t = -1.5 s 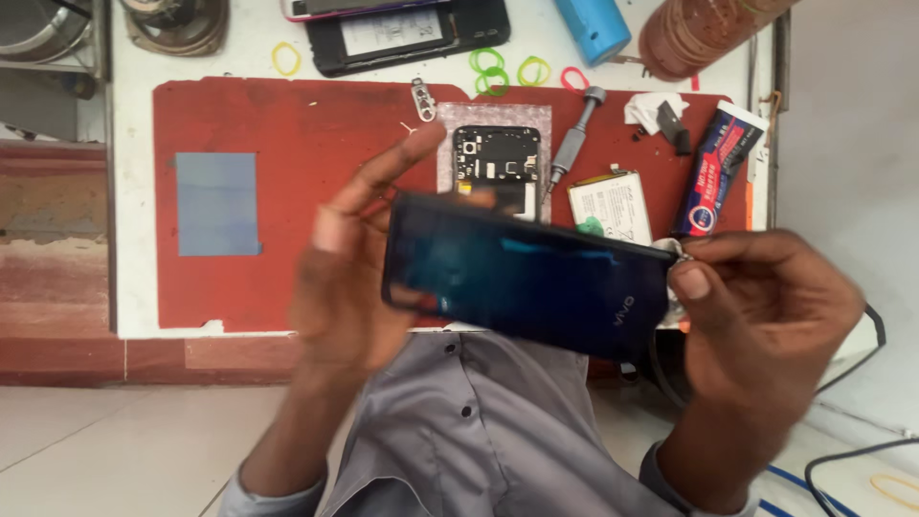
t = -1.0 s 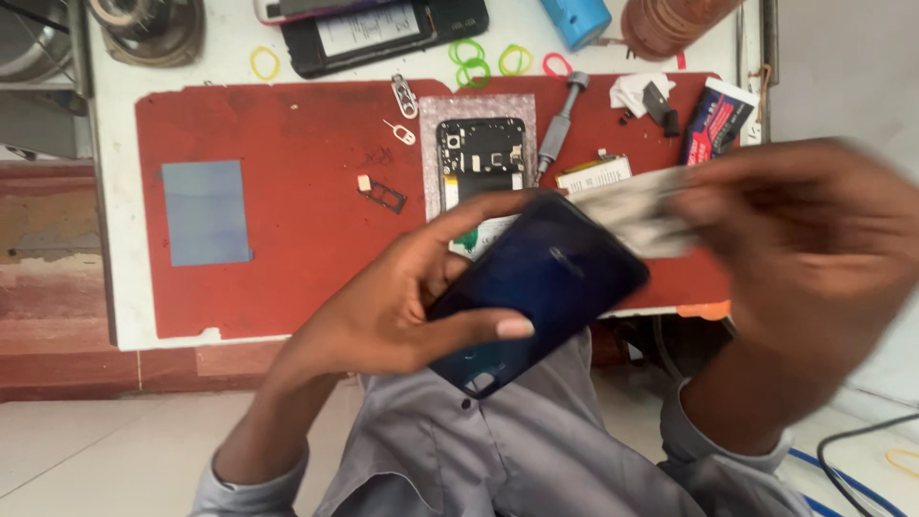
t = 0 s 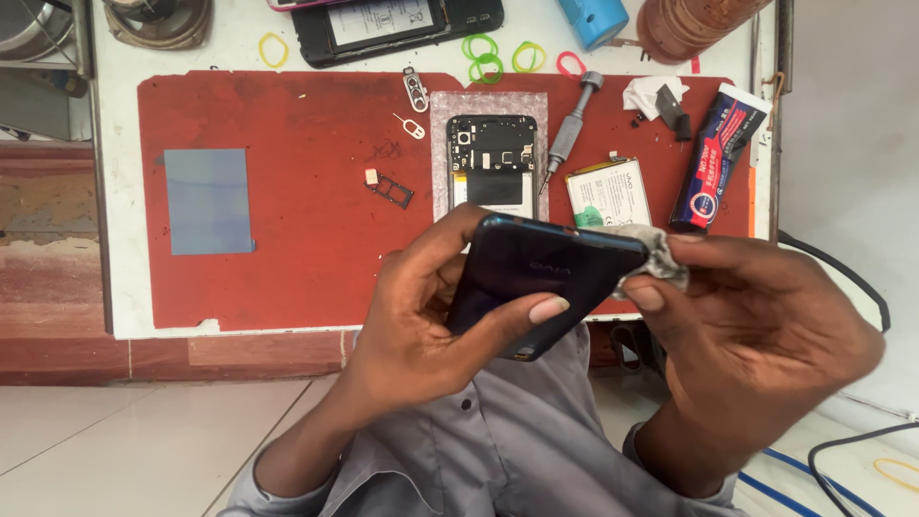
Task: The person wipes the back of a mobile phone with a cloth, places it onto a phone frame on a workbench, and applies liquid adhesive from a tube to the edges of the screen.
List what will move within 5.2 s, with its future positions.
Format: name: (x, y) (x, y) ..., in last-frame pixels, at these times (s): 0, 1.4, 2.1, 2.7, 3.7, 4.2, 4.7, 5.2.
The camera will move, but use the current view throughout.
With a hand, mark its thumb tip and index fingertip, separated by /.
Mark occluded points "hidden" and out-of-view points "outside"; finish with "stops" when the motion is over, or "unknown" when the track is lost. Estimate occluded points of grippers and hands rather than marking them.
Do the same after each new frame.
blue Vivo phone back cover: (538, 283) (547, 320) (546, 293) (514, 269) (481, 239) (482, 227) (441, 194) (446, 196)
crumpled stained white cloth: (653, 258) (616, 312) (601, 295) (567, 294) (560, 336) (561, 318) (579, 307) (579, 308)
left hand: (550, 306)/(539, 246) (532, 341)/(554, 293) (560, 314)/(546, 225) (535, 252)/(520, 190) (485, 210)/(467, 151) (532, 253)/(453, 138) (474, 203)/(399, 117) (501, 218)/(377, 117)
right hand: (648, 266)/(696, 258) (625, 313)/(631, 276) (628, 270)/(658, 272) (584, 284)/(613, 262) (577, 339)/(593, 323) (573, 295)/(594, 272) (587, 299)/(593, 273) (579, 303)/(591, 268)

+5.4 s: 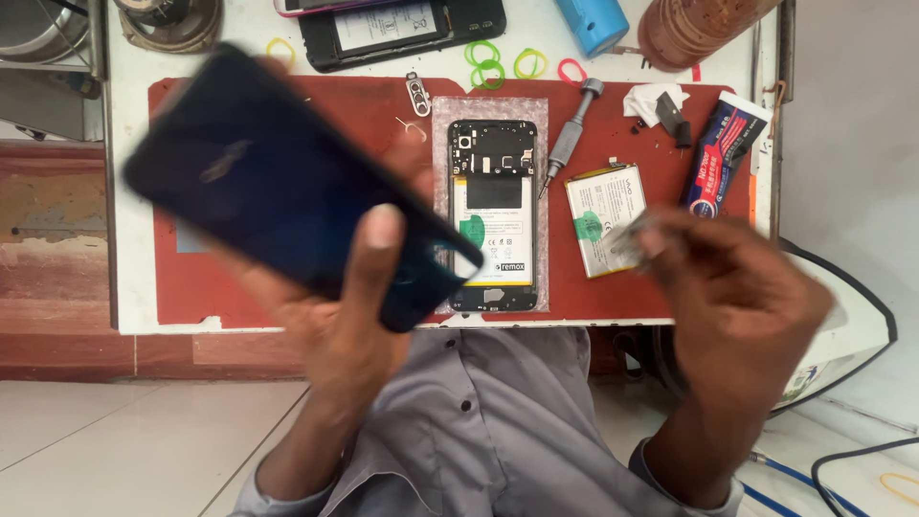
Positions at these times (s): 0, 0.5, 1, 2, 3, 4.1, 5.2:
blue Vivo phone back cover: (304, 190) (505, 350) (520, 307) (628, 219) (608, 216) (612, 219) (603, 214)
crumpled stained white cloth: (632, 241) (615, 125) stops
small camera lens cover: (418, 95) (418, 95) (418, 95) (418, 95) hidden (448, 156) (447, 156)
left hand: (389, 217)/(202, 141) (526, 452)/(571, 479) (527, 342)/(592, 351) (343, 180)/(318, 124) (400, 93)/(399, 84) (452, 169)/(455, 132) (459, 179)/(457, 140)
right hand: (649, 236)/(667, 212) (625, 310)/(525, 313) (627, 307)/(498, 334) (627, 303)/(645, 225) (582, 291)/(626, 210) (582, 293)/(630, 211) (572, 290)/(622, 208)

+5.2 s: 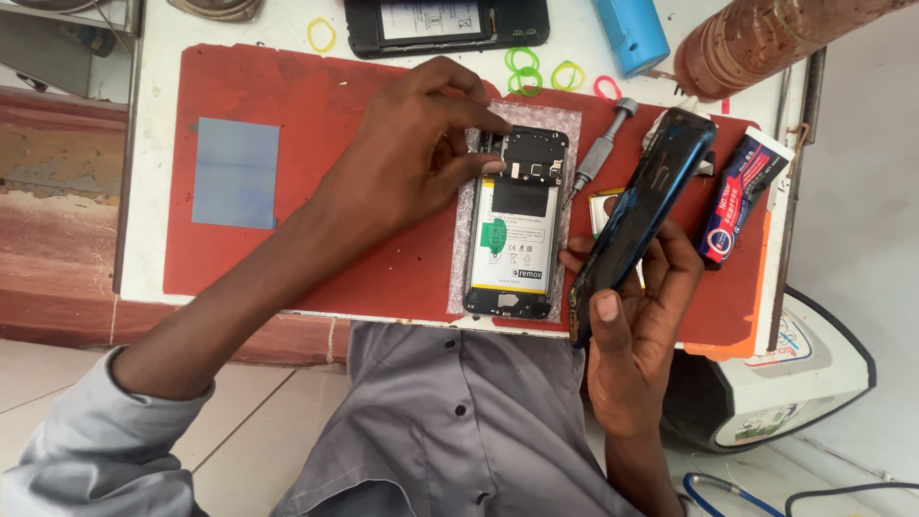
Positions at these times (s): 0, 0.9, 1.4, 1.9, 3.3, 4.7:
blue Vivo phone back cover: (640, 220) (696, 237) (686, 247) (689, 258) (502, 226) (466, 217)
open phone body with battery: (515, 223) (515, 223) (512, 234) (510, 244) (448, 228) (465, 217)
small camera lens cover: (491, 144) (495, 144) (487, 162) (479, 177) (457, 170) (409, 150)
left hand: (496, 169)/(499, 129) (492, 156)/(493, 115) (493, 135)/(490, 128) (489, 198)/(500, 145) (379, 158)/(467, 111) (428, 179)/(438, 60)
right hand: (604, 291)/(656, 217) (618, 311)/(697, 244) (588, 323)/(679, 257) (608, 345)/(689, 261) (471, 291)/(534, 225) (550, 281)/(574, 220)

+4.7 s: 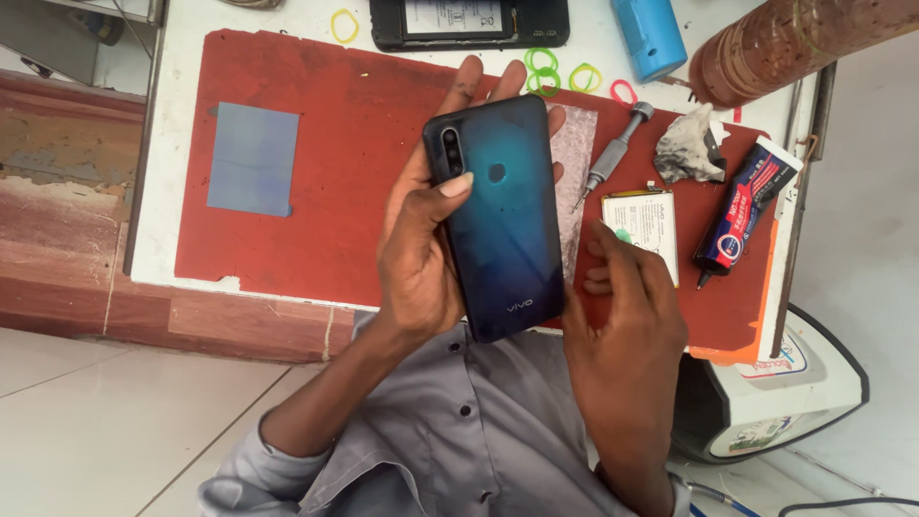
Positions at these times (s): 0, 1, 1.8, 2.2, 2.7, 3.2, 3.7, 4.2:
blue Vivo phone back cover: (500, 218) (509, 223) (574, 235) (675, 259) (671, 289) (666, 259) (634, 222) hidden
open phone body with battery: (500, 218) (509, 223) (573, 235) (673, 254) (669, 285) (664, 254) (637, 215) hidden
small camera lens cover: (451, 151) (468, 144) (560, 166) hidden hidden hidden hidden hidden
clear bubble wrap pouch: (574, 180) (579, 226) (578, 199) (705, 231) (679, 272) (670, 242) (666, 163) (640, 306)
left hand: (468, 180)/(478, 64) (478, 178)/(481, 73) (544, 232)/(554, 178) (551, 275)/(589, 221) (593, 285)/(619, 244) (577, 243)/(607, 205) (518, 221)/(550, 188) (532, 250)/(577, 234)
right hand: (572, 285)/(599, 225) (541, 311)/(559, 236) (565, 317)/(587, 240) (746, 267)/(714, 247) (685, 270)/(695, 268) (688, 257)/(704, 245) (700, 242)/(717, 190) (720, 379)/(706, 317)

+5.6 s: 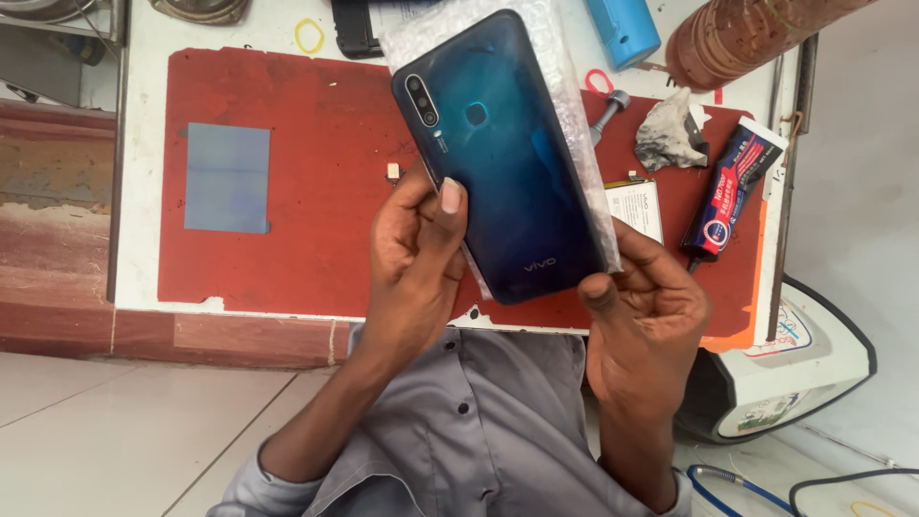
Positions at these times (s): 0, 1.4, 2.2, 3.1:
blue Vivo phone back cover: (503, 158) (476, 295) (503, 319) (552, 231)
open phone body with battery: (503, 158) (476, 270) (503, 312) (541, 231)
clear bubble wrap pouch: (538, 136) (477, 227) (531, 285) (511, 223)
left hand: (448, 188)/(474, 187) (458, 277)/(423, 246) (475, 273)/(481, 250) (502, 220)/(498, 159)
right hand: (591, 279)/(608, 221) (614, 275)/(618, 239) (598, 281)/(595, 241) (587, 279)/(553, 280)

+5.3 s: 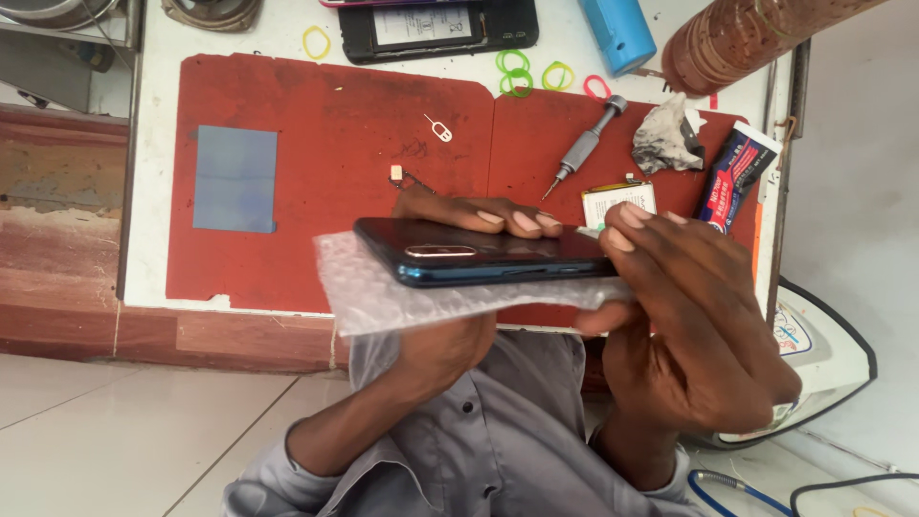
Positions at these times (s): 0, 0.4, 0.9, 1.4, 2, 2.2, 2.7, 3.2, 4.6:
blue Vivo phone back cover: (488, 247) (503, 273) (505, 185) (506, 240) (507, 236) (514, 239) (511, 233) (551, 229) (479, 288)
open phone body with battery: (488, 261) (503, 283) (502, 199) (500, 240) (498, 233) (508, 239) (504, 230) (501, 233) (479, 300)
small camera lens cover: (439, 251) (485, 280) hidden hidden hidden hidden hidden hidden (500, 291)
clear bubble wrap pouch: (445, 294) (460, 327) (497, 242) (486, 239) (480, 228) (492, 238) (493, 226) (475, 219) (443, 349)
left hand: (479, 303)/(489, 277) (491, 353)/(500, 336) (492, 260)/(474, 216) (480, 254)/(476, 220) (480, 234)/(473, 213) (490, 239)/(483, 221) (487, 226)/(483, 212) (476, 227)/(478, 208) (479, 325)/(468, 289)
right hand: (581, 275)/(628, 240) (629, 267)/(630, 246) (591, 274)/(611, 247) (557, 277)/(554, 238) (563, 257)/(567, 218) (560, 259)/(563, 215) (554, 259)/(559, 220) (562, 269)/(553, 219) (610, 312)/(608, 248)

